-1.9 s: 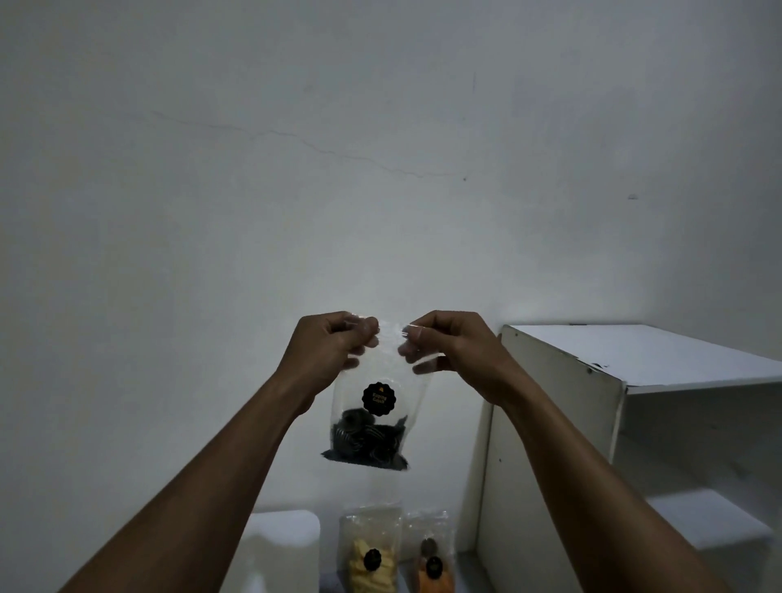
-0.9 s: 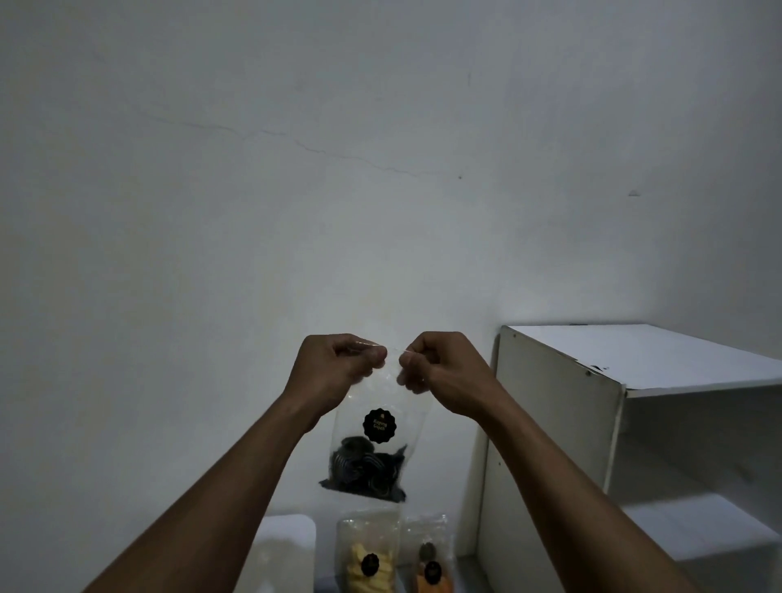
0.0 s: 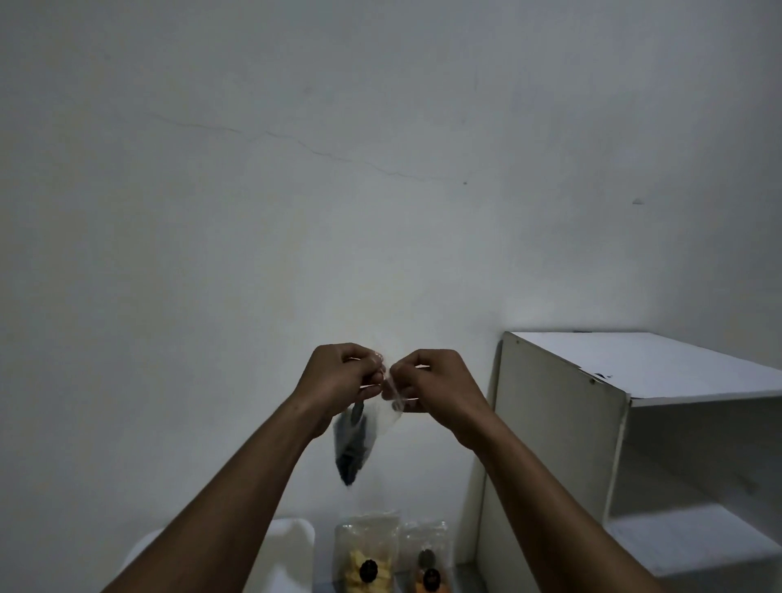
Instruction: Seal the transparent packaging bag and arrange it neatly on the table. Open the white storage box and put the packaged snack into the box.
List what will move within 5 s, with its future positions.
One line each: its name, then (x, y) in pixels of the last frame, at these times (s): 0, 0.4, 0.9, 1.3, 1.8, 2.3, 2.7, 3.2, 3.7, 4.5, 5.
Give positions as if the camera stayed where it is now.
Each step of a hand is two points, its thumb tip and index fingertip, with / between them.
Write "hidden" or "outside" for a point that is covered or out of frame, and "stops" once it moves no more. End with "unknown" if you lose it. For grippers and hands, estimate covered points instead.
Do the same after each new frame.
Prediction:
clear zip bag of dark snacks: (359, 428) (378, 436) (394, 481) (396, 515) outside stops
white storage box lid: (263, 565) (263, 565) (263, 565) (263, 565) (263, 565) (263, 565) (263, 565) (263, 565) (263, 565) (176, 558) (195, 544)
left hand: (375, 362)/(380, 366) (365, 363)/(375, 366) (372, 414)/(367, 401) (373, 472)/(379, 470) (358, 556)/(362, 552) (353, 585)/(351, 578) outside/(344, 575) (362, 534)/(354, 524) (200, 564)/(189, 539) outside/(102, 587) (170, 582)/(120, 583)
right hand: (402, 372)/(393, 382) (393, 365)/(386, 379) (412, 419)/(408, 415) (414, 501)/(412, 489) (392, 582)/(390, 578) (392, 582)/(394, 572) (391, 586)/(395, 561) (385, 541)/(392, 520) (283, 551)/(310, 531) (273, 580)/(303, 566) (274, 560)/(308, 537)

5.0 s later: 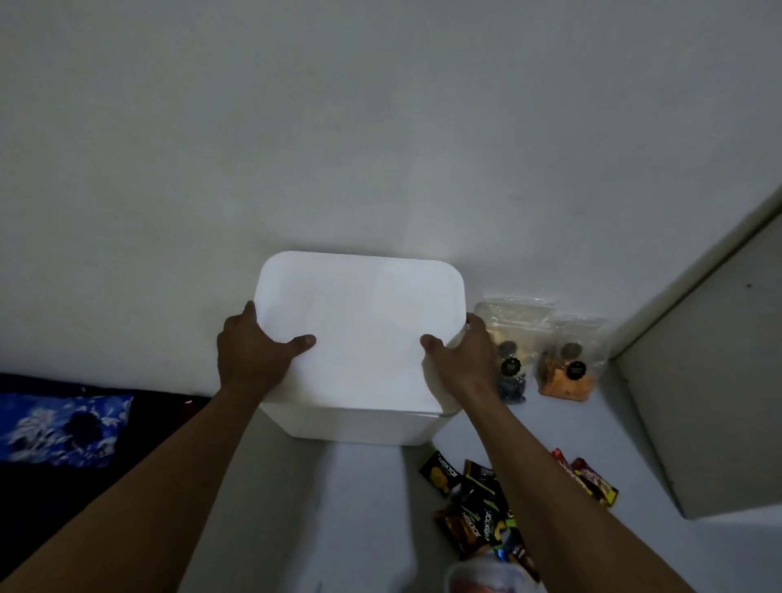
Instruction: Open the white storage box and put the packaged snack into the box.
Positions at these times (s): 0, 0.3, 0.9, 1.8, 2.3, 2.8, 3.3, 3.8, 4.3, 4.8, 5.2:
clear zip bag of dark snacks: (511, 369) (511, 369) (511, 369) (511, 369) (511, 369) (511, 369) (511, 369) (512, 368) (504, 372) (529, 354) (532, 300)
clear zip bag of orange snacks: (574, 369) (574, 369) (574, 369) (574, 369) (574, 369) (574, 369) (574, 369) (570, 370) (560, 374) (606, 359) (656, 307)
white storage box lid: (359, 333) (358, 323) (313, 402) (282, 581) (289, 587) (324, 500) stops
left hand: (318, 337)/(267, 324) (313, 324)/(261, 300) (220, 419)/(185, 357) outside/(183, 539) outside/(192, 545) (322, 559)/(323, 500) (568, 431)/(565, 387) (528, 354)/(504, 332) (523, 347)/(504, 330) (551, 323)/(564, 309) (539, 228)/(571, 203)
right hand: (424, 335)/(459, 317) (427, 325)/(451, 305) (402, 428)/(443, 383) outside/(414, 564) outside/(382, 571) (421, 586)/(453, 525) (600, 437)/(615, 394) (593, 368)/(610, 330) (596, 353)/(589, 343) (640, 335)/(622, 313) (703, 259)/(675, 243)

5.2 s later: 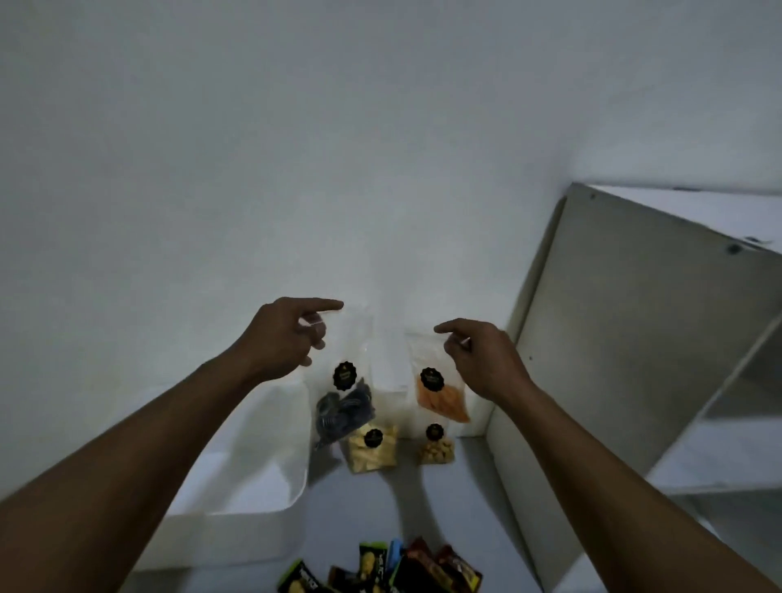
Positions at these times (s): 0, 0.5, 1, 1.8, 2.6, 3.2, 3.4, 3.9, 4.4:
clear zip bag of dark snacks: (345, 385) (205, 373) (161, 397) (183, 433) (223, 438) (267, 453) stops
clear zip bag of orange snacks: (434, 380) (315, 380) (241, 417) (258, 447) (274, 436) stops
left hand: (319, 326)/(341, 306) (181, 319)/(203, 311) (144, 346)/(162, 338) (165, 388)/(178, 388) (202, 398)/(216, 396) (257, 417)/(264, 414) (263, 416)/(266, 413) (267, 409)/(264, 402) (292, 383)/(293, 376)
right hand: (452, 340)/(434, 329) (341, 330)/(319, 323) (259, 379)/(247, 378) (281, 411)/(276, 409) (299, 400)/(300, 378) (306, 435)/(315, 393) (305, 434)/(313, 395) (298, 420)/(314, 395) (330, 411)/(346, 394)

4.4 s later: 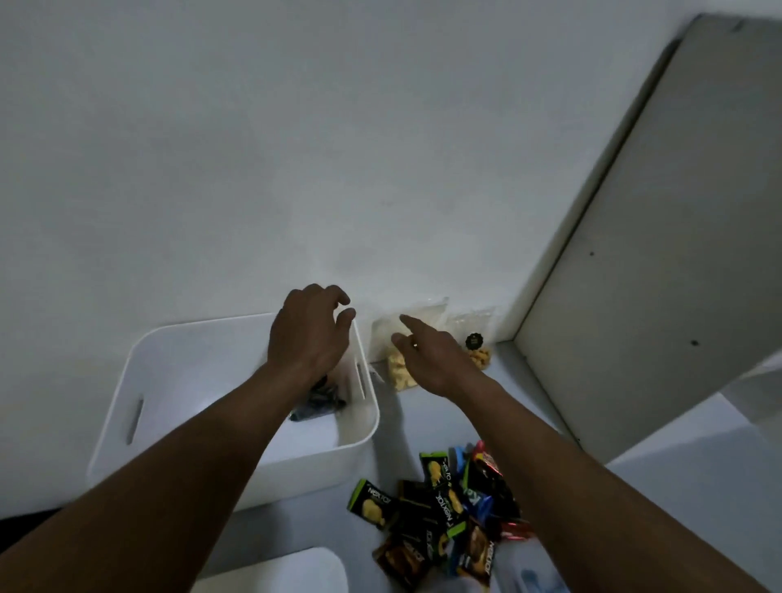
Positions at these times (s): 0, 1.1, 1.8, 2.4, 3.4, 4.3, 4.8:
clear zip bag of yellow sticks: (402, 361) (446, 356) (422, 294) (191, 349) (176, 399) (273, 418) (314, 427)
clear zip bag of nuts: (474, 342) (474, 348) (499, 306) (309, 349) (302, 414) (319, 423) hidden
left hand: (351, 307)/(347, 298) (428, 322)/(428, 323) (391, 229)/(399, 232) (171, 266)/(177, 265) (150, 348)/(157, 343) (252, 368)/(255, 369) (288, 389)/(290, 382)
right hand: (396, 333)/(403, 314) (496, 337)/(489, 302) (515, 255)/(503, 257) (358, 289)/(346, 291) (327, 364)/(324, 362) (364, 357)/(352, 322) (353, 347)/(353, 322)

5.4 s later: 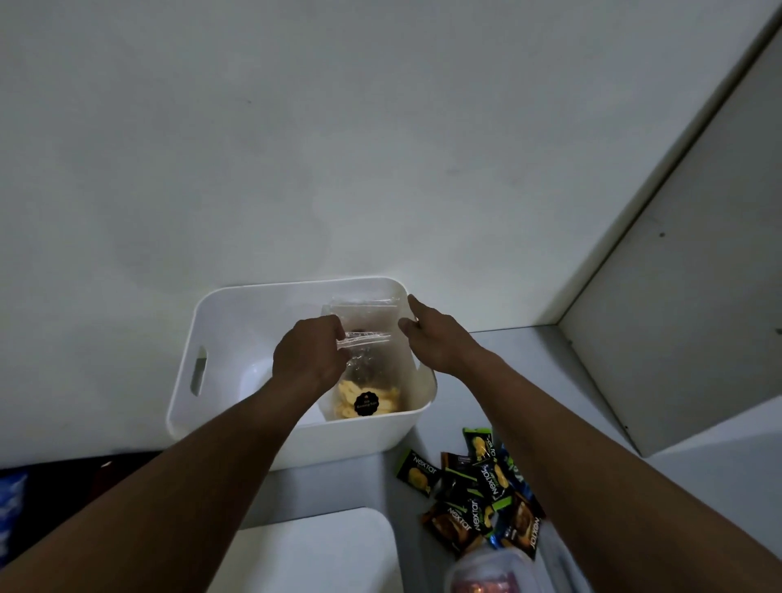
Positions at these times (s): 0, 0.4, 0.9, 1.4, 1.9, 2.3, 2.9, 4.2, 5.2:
clear container of dark blue and red packets: (491, 577) (491, 577) (491, 577) outside outside (592, 570) (614, 583) (331, 355) (272, 371)
clear container of light blue packets: (558, 562) (558, 562) (558, 562) (558, 562) (558, 562) (558, 562) outside (344, 407) (298, 427)
left hand: (351, 347)/(343, 334) (362, 353)/(355, 341) (488, 508)/(470, 477) outside outside/(475, 587) outside/(611, 566) outside/(629, 564) (285, 375)/(251, 278) (247, 355)/(249, 328)
right hand: (406, 319)/(411, 296) (415, 340)/(423, 324) (517, 476)/(513, 420) outside/(536, 586) outside/(573, 570) outside/(670, 546) outside/(674, 538) (372, 357)/(383, 266) (274, 362)/(300, 317)

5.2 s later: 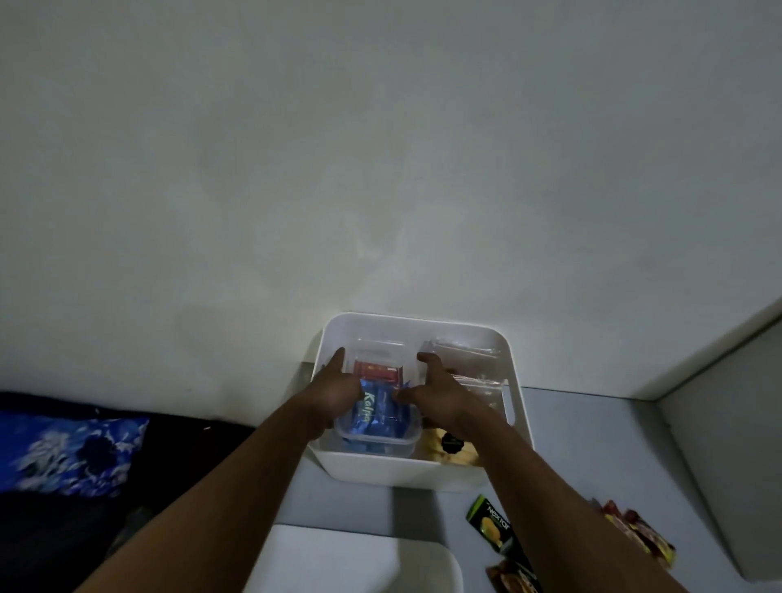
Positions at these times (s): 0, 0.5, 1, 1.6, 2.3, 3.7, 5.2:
handful of black and green snack packets: (499, 536) (499, 536) (499, 536) (499, 536) (499, 536) (521, 540) (444, 418)
handful of red and black snack packets: (638, 532) (638, 532) (638, 532) (638, 532) hidden (633, 532) (490, 440)
left hand: (371, 385)/(379, 363) (372, 395)/(367, 354) (356, 391)/(362, 361) (393, 370)/(383, 334) (599, 528)/(581, 474) (543, 564)/(547, 559) (473, 432)/(461, 416)
right hand: (389, 394)/(411, 355) (396, 391)/(397, 378) (386, 403)/(391, 365) (421, 380)/(427, 358) (624, 518)/(634, 473) (635, 535)/(637, 521) (485, 420)/(482, 391)

